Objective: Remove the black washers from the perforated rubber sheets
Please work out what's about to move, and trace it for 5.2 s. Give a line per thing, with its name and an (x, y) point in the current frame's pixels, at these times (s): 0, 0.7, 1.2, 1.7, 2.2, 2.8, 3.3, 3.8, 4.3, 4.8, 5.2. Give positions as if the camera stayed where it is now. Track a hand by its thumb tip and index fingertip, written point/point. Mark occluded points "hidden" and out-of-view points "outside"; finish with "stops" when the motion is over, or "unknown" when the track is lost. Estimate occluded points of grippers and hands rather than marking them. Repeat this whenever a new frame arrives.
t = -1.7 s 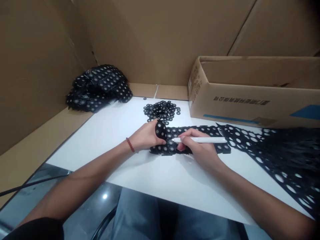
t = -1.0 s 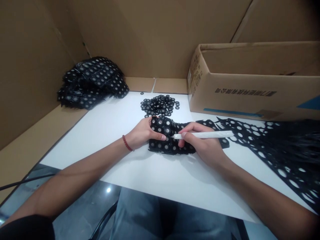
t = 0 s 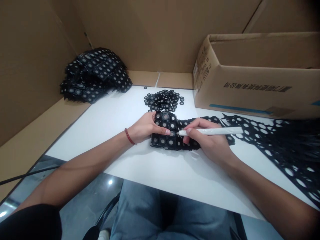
white pen-shaped tool: (210, 131) (208, 134) (209, 134) (208, 135) (212, 129) (215, 133) (215, 138) (216, 138) (215, 142) (222, 136) (223, 135)
left hand: (173, 134)/(172, 125) (171, 133)/(168, 122) (172, 132)/(169, 122) (172, 131)/(168, 120) (164, 120)/(160, 122) (168, 140)/(163, 128) (171, 139)/(163, 135) (175, 141)/(166, 137) (179, 139)/(171, 135) (179, 135)/(172, 131) (172, 136)/(161, 131)
right hand: (187, 130)/(188, 134) (184, 131)/(185, 136) (184, 130)/(184, 135) (185, 130)/(185, 135) (190, 121)/(189, 124) (191, 127)/(190, 129) (188, 135)/(192, 136) (189, 134)/(193, 138) (190, 138)/(192, 143) (198, 133)/(200, 139) (199, 130)/(202, 137)

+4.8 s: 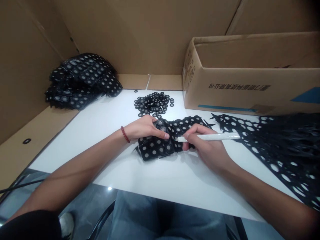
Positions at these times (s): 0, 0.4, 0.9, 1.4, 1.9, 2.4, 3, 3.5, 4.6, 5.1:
black perforated rubber sheet with washers: (171, 137) (168, 137) (168, 136) (168, 136) (169, 136) (170, 136) (170, 135) (166, 139) stops
white pen-shaped tool: (207, 137) (209, 137) (206, 139) (201, 142) (204, 142) (204, 142) (205, 147) (220, 148) (234, 167) (224, 164)
left hand: (167, 139)/(161, 135) (160, 140)/(150, 135) (165, 143)/(162, 134) (168, 144)/(163, 135) (168, 143)/(161, 134) (169, 142)/(162, 134) (169, 143)/(161, 134) (171, 147)/(167, 131) (174, 148)/(168, 133) (174, 150)/(169, 135)
right hand: (186, 136)/(188, 141) (187, 133)/(190, 140) (182, 135)/(185, 141) (178, 139)/(180, 144) (180, 139)/(182, 144) (180, 138)/(182, 143) (180, 142)/(181, 147) (188, 142)/(191, 146) (189, 150)/(193, 155) (185, 152)/(187, 158)

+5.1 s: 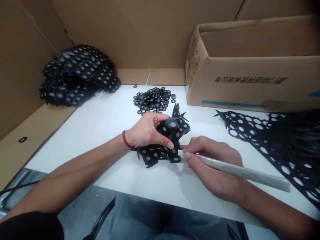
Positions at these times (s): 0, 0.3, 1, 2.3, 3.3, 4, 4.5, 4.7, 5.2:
black perforated rubber sheet with washers: (165, 139) (164, 139) (168, 141) (167, 143) (166, 141) (182, 146) (159, 139) (158, 142) (163, 140)
white pen-shaped tool: (232, 169) (252, 132) (220, 138) (243, 142) (228, 128) (231, 129) (199, 134) (201, 130) (240, 144)
left hand: (174, 151)/(170, 135) (169, 143)/(167, 127) (179, 144)/(178, 129) (178, 141)/(171, 135) (176, 140)/(173, 133) (176, 158)/(177, 145) (157, 143)/(151, 132) (168, 147)/(161, 133) (171, 142)/(166, 133)
right hand: (186, 153)/(189, 160) (215, 117)/(208, 119) (188, 133)/(200, 135) (200, 139)/(205, 140) (201, 115)/(199, 126) (209, 124)/(208, 130) (187, 138)/(195, 132) (189, 135)/(197, 130) (210, 125)/(206, 126)

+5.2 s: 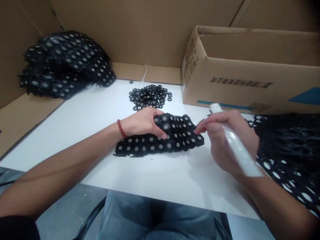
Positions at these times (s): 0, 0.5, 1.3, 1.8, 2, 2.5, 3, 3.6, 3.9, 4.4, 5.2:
white pen-shaped tool: (234, 140) (221, 136) (208, 144) (223, 132) (224, 134) (218, 137) (220, 137) (216, 144) (231, 133) (231, 131) (224, 134)
left hand: (168, 138)/(162, 130) (171, 140)/(166, 129) (170, 139)/(161, 130) (172, 132)/(162, 125) (174, 139)/(168, 129) (180, 142)/(175, 130) (179, 141)/(176, 130) (178, 138)/(173, 127) (177, 135)/(176, 124) (180, 136)/(175, 122) (180, 134)/(177, 124)
right hand: (207, 122)/(203, 123) (185, 137)/(186, 132) (179, 142)/(180, 144) (196, 133)/(197, 133) (194, 133)/(197, 134) (189, 137)/(190, 138) (190, 138)/(192, 139) (185, 141)/(185, 143) (199, 132)/(201, 134) (201, 132)/(202, 132) (194, 133)/(195, 136)

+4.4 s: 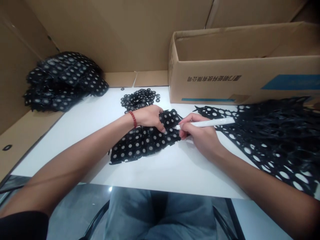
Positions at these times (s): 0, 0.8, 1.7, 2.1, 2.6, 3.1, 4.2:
black perforated rubber sheet with washers: (146, 139) (146, 140) (145, 140) (146, 139) (148, 139) (147, 139) (151, 134)
white pen-shaped tool: (206, 123) (199, 126) (194, 130) (202, 120) (205, 117) (200, 118) (213, 113)
left hand: (167, 133)/(163, 121) (166, 131)/(164, 122) (165, 131)/(162, 122) (163, 129)/(164, 120) (171, 129)/(167, 122) (170, 129)/(168, 122) (176, 124)/(172, 116)
right hand: (182, 127)/(182, 127) (176, 129)/(176, 131) (172, 132)/(171, 134) (182, 124)/(182, 125) (183, 121)/(184, 121) (178, 122)/(179, 123) (191, 116)/(192, 116)

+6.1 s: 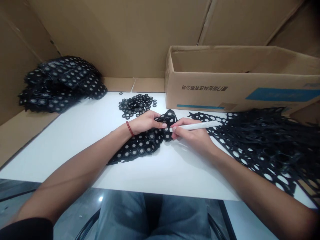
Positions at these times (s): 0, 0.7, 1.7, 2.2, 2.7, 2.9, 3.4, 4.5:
white pen-shaped tool: (195, 126) (201, 123) (204, 123) (209, 126) (208, 125) (207, 126) (215, 116) (197, 129)
left hand: (169, 127)/(165, 128) (167, 124)/(165, 122) (169, 130)/(168, 124) (169, 129)/(169, 122) (169, 129)/(169, 123) (170, 128)/(169, 121) (171, 124)/(169, 116) (124, 165)/(121, 139)
right hand: (174, 129)/(173, 130) (177, 120)/(178, 120) (185, 115)/(183, 123) (182, 126)/(185, 124) (182, 126)/(185, 127) (183, 126)/(184, 127) (191, 112)/(187, 113) (183, 125)/(186, 128)

